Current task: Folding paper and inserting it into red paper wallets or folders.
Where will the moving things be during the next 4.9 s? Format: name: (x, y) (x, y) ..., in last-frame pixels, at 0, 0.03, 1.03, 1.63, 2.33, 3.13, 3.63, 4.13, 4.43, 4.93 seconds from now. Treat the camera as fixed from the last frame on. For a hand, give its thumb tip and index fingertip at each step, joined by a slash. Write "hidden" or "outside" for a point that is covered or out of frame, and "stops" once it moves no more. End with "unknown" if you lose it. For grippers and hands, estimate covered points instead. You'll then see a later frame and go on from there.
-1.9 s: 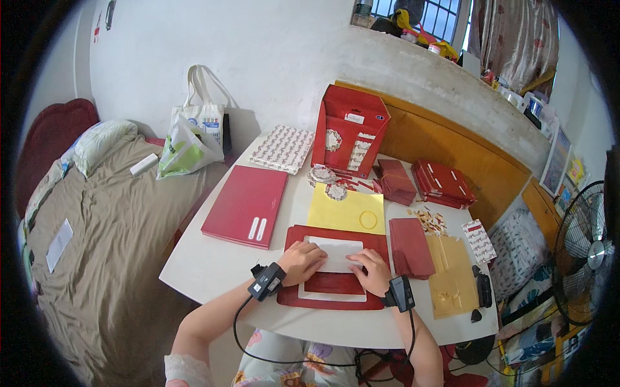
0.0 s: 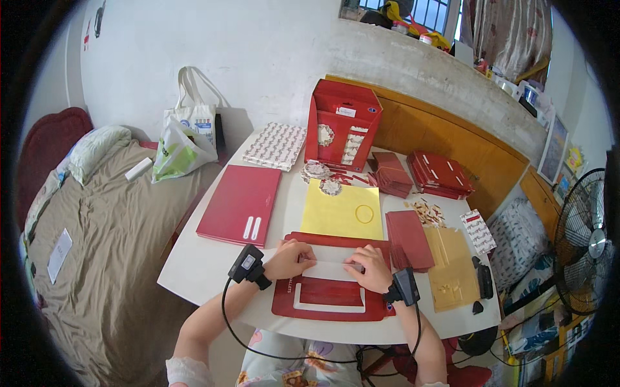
left hand: (313, 263)/(311, 262) (313, 263)/(311, 261) (315, 265)/(313, 263) (311, 263)/(309, 260) (314, 261)/(316, 254) (322, 265)/(325, 259) (322, 267)/(325, 259) (324, 274)/(324, 266) (325, 277)/(323, 269) (318, 267)/(313, 259)

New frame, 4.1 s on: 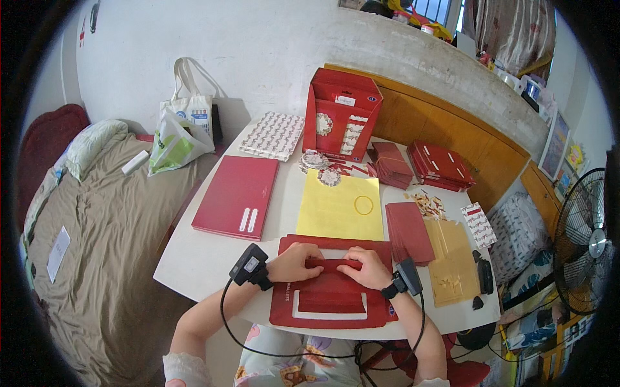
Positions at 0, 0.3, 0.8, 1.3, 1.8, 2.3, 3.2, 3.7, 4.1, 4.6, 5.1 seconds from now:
red paper with white reverse side: (330, 285) (327, 288) (330, 279) (329, 275) (331, 276) (327, 283) (326, 288) (327, 285) (329, 274) (330, 277) (329, 272)
left hand: (322, 270)/(322, 262) (323, 273)/(321, 266) (316, 264)/(311, 255) (312, 260)/(306, 253) (311, 259)/(309, 251) (324, 269)/(323, 263) (323, 273)/(322, 265) (325, 273)/(324, 265) (323, 263)/(320, 255) (319, 265)/(316, 257) (308, 259)/(308, 250)
right hand: (338, 269)/(343, 262) (335, 271)/(341, 263) (347, 267)/(352, 259) (352, 266)/(359, 256) (350, 268)/(354, 259) (339, 270)/(344, 265) (330, 274)/(332, 266) (332, 272)/(337, 266) (339, 265)/(345, 255) (343, 268)/(348, 260) (350, 265)/(354, 253)

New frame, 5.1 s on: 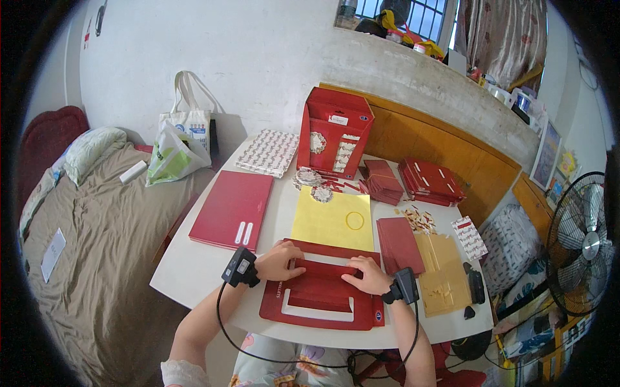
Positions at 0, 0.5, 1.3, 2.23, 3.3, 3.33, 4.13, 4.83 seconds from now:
red paper with white reverse side: (322, 284) (321, 283) (323, 279) (326, 284) (320, 288) (320, 288) (321, 298) (322, 290)
flat red cardboard wallet with white panel: (323, 284) (322, 284) (324, 283) (326, 289) (322, 286) (322, 286) (322, 300) (323, 292)
left hand: (301, 271)/(301, 263) (303, 269)/(300, 260) (301, 256)/(291, 259) (308, 264)/(310, 260) (309, 272)/(312, 263) (309, 272)/(311, 264) (310, 279)/(311, 267) (309, 279)/(309, 255)
right hand: (342, 278)/(346, 266) (344, 276)/(346, 265) (349, 264)/(352, 253) (341, 267)/(342, 259) (340, 277)/(343, 269) (339, 277)/(343, 269) (336, 282)/(336, 272) (338, 269)/(343, 261)

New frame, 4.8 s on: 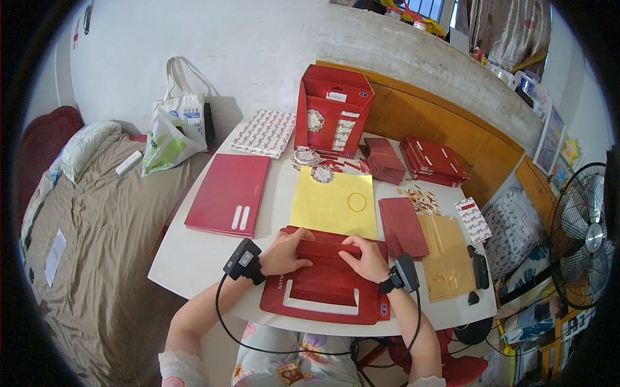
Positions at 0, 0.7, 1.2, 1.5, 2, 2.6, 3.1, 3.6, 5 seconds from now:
left hand: (310, 263)/(309, 238) (306, 248)/(308, 234) (309, 250)/(314, 231) (309, 252)/(314, 239) (308, 254)/(321, 251) (315, 267)/(320, 256) stops
right hand: (339, 253)/(344, 244) (341, 249)/(346, 236) (340, 252)/(345, 238) (339, 256)/(343, 240) (337, 257)/(343, 242) (338, 258)/(344, 246) (341, 257)/(344, 248) (338, 265)/(341, 260) (334, 270)/(338, 263)

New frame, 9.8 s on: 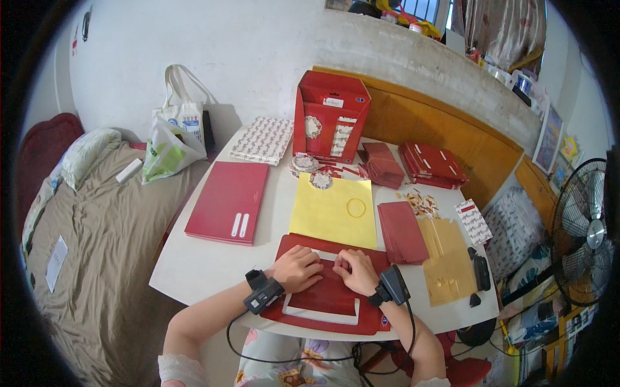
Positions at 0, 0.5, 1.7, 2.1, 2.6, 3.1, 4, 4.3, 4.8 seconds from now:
red paper with white reverse side: (325, 288) (327, 285) (324, 283) (325, 285) (325, 281) (326, 279) (324, 272) stops
left hand: (319, 278)/(319, 270) (322, 284)/(321, 264) (310, 263)/(315, 257) (312, 259)/(316, 252) (312, 257)/(312, 242) (311, 256)/(310, 241) (307, 250)/(304, 243) (307, 255)/(305, 249) (295, 251)/(301, 247)
right hand: (335, 270)/(339, 267) (339, 263)/(338, 260) (341, 263)/(337, 260) (338, 262)/(337, 258) (339, 259)/(346, 238) (337, 257)/(349, 234) (345, 254)/(348, 245) (343, 257)/(347, 253) (347, 259)/(346, 252)

